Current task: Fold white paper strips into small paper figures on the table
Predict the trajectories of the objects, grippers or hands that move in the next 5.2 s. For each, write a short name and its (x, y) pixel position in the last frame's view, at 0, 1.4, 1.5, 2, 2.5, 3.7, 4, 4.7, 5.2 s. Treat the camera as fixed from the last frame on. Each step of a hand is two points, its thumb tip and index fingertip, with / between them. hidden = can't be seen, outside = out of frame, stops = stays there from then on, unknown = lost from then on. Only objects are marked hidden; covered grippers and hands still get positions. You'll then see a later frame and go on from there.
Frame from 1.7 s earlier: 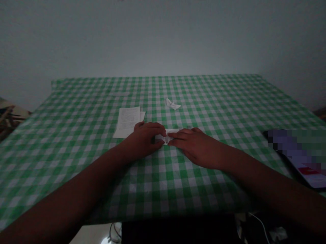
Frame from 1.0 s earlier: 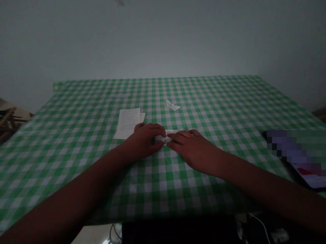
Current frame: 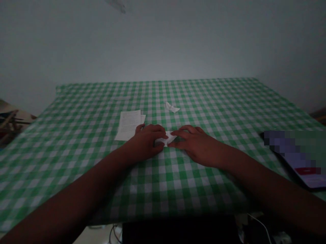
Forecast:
left hand: (162, 145)/(168, 139) (166, 143)/(169, 137) (166, 143)/(169, 137) (169, 145)/(170, 139) (170, 149)/(171, 144) (168, 148)/(172, 143) stops
right hand: (185, 148)/(170, 146) (184, 146)/(169, 142) (184, 146)/(168, 142) (179, 139)/(173, 136) (175, 144)/(176, 135) (179, 140)/(182, 134) (177, 143)/(180, 136) (182, 135)/(178, 132) (182, 148)/(173, 147)

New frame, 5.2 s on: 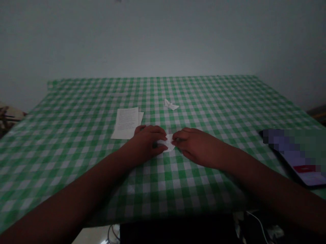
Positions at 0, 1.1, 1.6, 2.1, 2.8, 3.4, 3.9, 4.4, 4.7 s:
right hand: (181, 147)/(172, 146) (184, 153)/(171, 146) (179, 154)/(170, 143) (169, 145)/(168, 144) (169, 144)/(168, 143) (168, 144)/(169, 142) (173, 145)/(167, 144) (174, 153)/(166, 140) (175, 152)/(166, 141)

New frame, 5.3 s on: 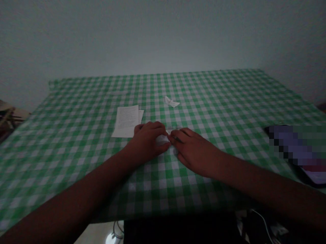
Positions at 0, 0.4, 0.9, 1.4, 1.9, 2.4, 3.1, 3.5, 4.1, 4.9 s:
right hand: (176, 151)/(167, 138) (171, 144)/(167, 141) (170, 144)/(166, 139) (169, 143)/(168, 140) (169, 145)/(165, 139) (170, 143)/(167, 139) (169, 146)/(167, 139) (174, 141)/(167, 140) (176, 147)/(167, 140) (177, 150)/(168, 140)

